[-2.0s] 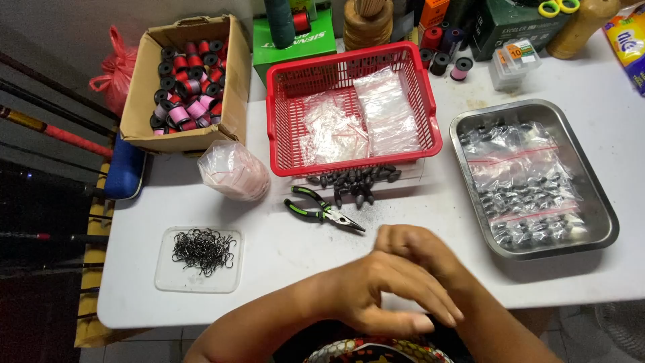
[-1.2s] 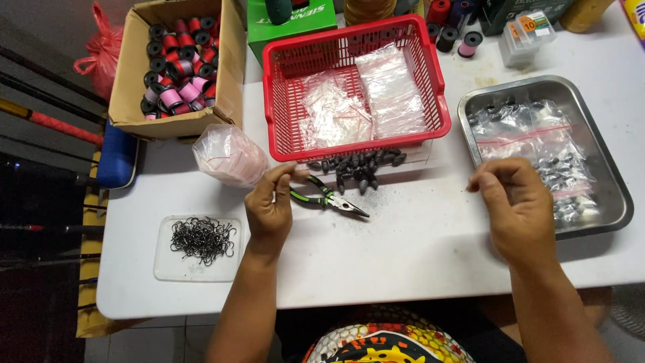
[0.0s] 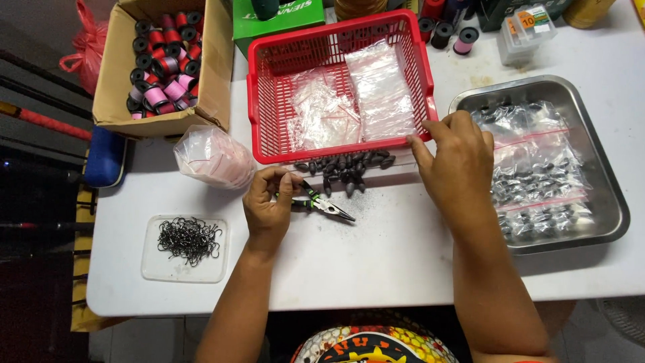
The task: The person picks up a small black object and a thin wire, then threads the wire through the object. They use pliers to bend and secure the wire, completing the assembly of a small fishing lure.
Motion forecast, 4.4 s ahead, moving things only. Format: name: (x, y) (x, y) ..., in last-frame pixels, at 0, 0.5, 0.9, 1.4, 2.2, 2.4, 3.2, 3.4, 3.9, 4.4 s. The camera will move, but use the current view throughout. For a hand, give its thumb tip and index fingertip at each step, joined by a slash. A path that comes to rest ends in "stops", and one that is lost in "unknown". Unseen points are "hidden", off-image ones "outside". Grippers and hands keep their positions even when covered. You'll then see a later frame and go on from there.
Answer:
right hand: (415, 135)/(425, 127) (437, 112)/(434, 119) (428, 115)/(427, 122) (414, 127)/(418, 128) (416, 127)/(421, 126) (428, 114)/(429, 121) (440, 130)/(431, 105) (450, 127)/(437, 108) (426, 130)/(416, 122) (411, 131)/(427, 159)

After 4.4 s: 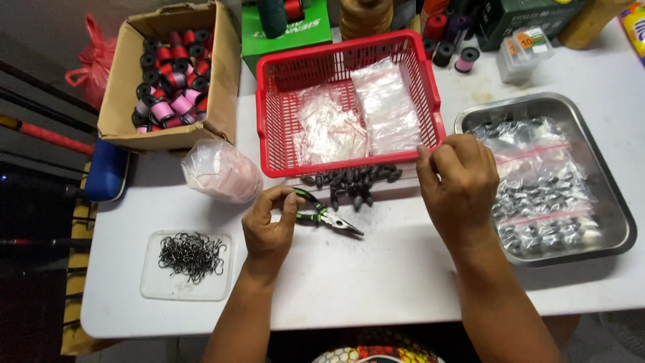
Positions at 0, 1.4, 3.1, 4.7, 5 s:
small black oval sinker: hidden hidden (376, 177) (370, 195) (369, 191)
left hand: (293, 194)/(294, 193) (318, 203)/(318, 196) (371, 186)/(369, 168) (370, 200)/(368, 190) (368, 199)/(364, 184)
right hand: (421, 147)/(439, 175) (382, 178)/(376, 170) (381, 166)/(369, 170) (316, 337)/(341, 347) (358, 193)/(373, 195)

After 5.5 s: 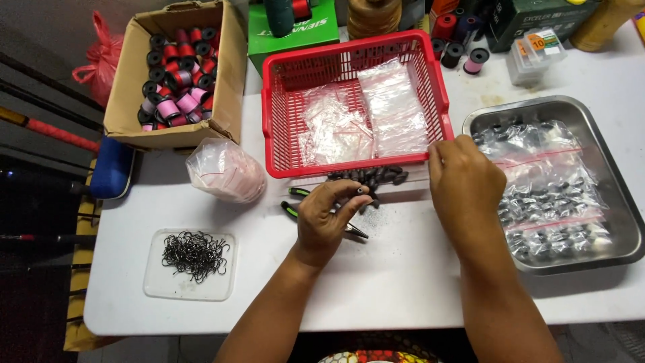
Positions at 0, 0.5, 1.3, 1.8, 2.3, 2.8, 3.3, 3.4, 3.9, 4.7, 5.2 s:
small black oval sinker: (363, 190) (381, 148) (382, 143) (384, 147) (388, 149) (388, 156) (387, 157) (385, 154) (383, 158) (385, 147) (386, 150)
thin dark wire: hidden hidden (412, 134) (407, 133) (411, 133) (404, 138) (396, 144) (397, 142) (395, 142) (398, 129) hidden
left hand: (369, 196)/(362, 187) (384, 160)/(384, 144) (380, 157)/(385, 131) (381, 153)/(389, 140) (385, 159)/(395, 141) (388, 167)/(396, 151) (387, 166)/(393, 153) (386, 164)/(391, 152) (387, 167)/(390, 154) (387, 156)/(392, 144) (390, 157)/(396, 145)
right hand: (430, 149)/(436, 149) (519, 101)/(520, 91) (445, 137)/(440, 122) (434, 133)/(420, 124) (432, 134)/(422, 123) (421, 136)/(418, 126) (403, 148)/(399, 142) (410, 139)/(404, 132) (404, 142)/(388, 120) (394, 142)/(383, 116) (389, 139)/(383, 124)

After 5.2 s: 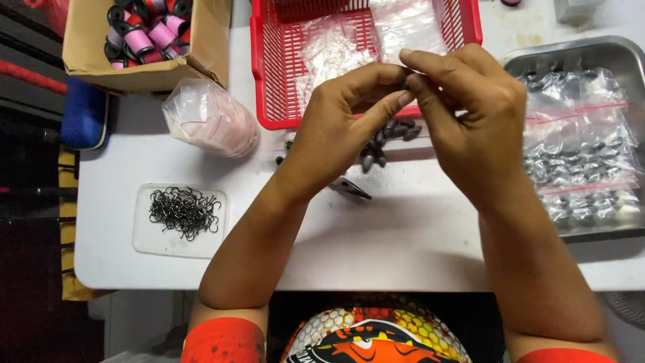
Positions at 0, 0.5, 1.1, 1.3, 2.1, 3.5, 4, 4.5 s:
small black oval sinker: (406, 88) (418, 95) (403, 119) stops
left hand: (411, 97)/(420, 81) (422, 110)/(425, 92) (406, 130)/(410, 109) (404, 132)/(404, 114) stops
right hand: (410, 74)/(404, 52) (428, 82)/(425, 69) (404, 102)/(399, 95) stops

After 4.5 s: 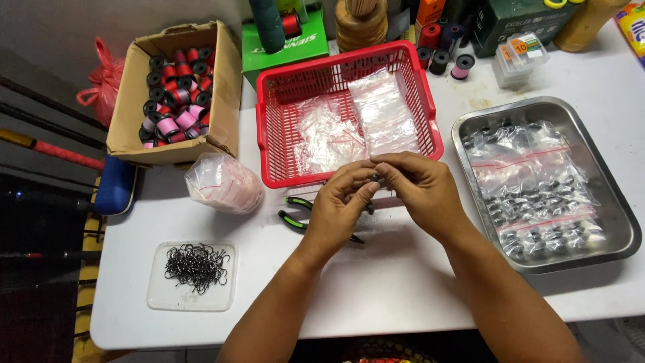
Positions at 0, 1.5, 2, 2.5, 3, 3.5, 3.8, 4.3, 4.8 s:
thin dark wire: hidden (377, 176) (381, 181) (385, 177) (382, 175) (382, 172) (382, 185) (386, 191) (381, 193)
right hand: (375, 166)/(368, 159) (370, 170)/(362, 164) (378, 166)/(376, 169) (388, 160)/(388, 168) (390, 162)/(384, 161) (387, 162)/(384, 161) (384, 169)/(380, 169) (386, 167)/(383, 171) (376, 171)/(374, 187)

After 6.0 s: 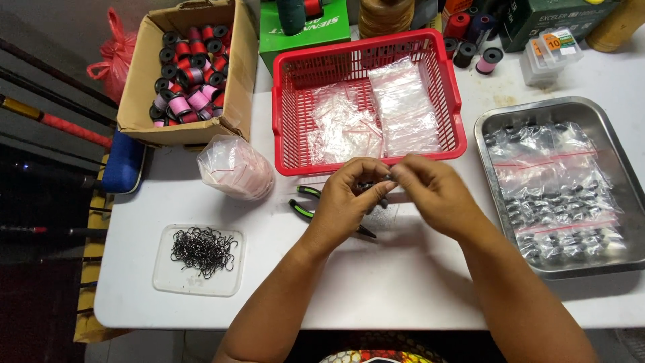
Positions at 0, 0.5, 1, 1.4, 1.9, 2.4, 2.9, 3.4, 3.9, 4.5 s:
thin dark wire: (395, 184) (398, 199) (399, 201) (413, 186) (399, 195) (393, 197) (396, 202) (400, 201) (397, 202) (395, 190)
right hand: (394, 163)/(391, 182) (413, 149)/(406, 169) (396, 165)/(393, 184) (414, 155)/(406, 175) (402, 162)/(399, 179) (394, 166)/(390, 184) (393, 167)/(388, 179) (403, 160)/(397, 175) (391, 170)/(392, 183) (390, 167)/(386, 182)

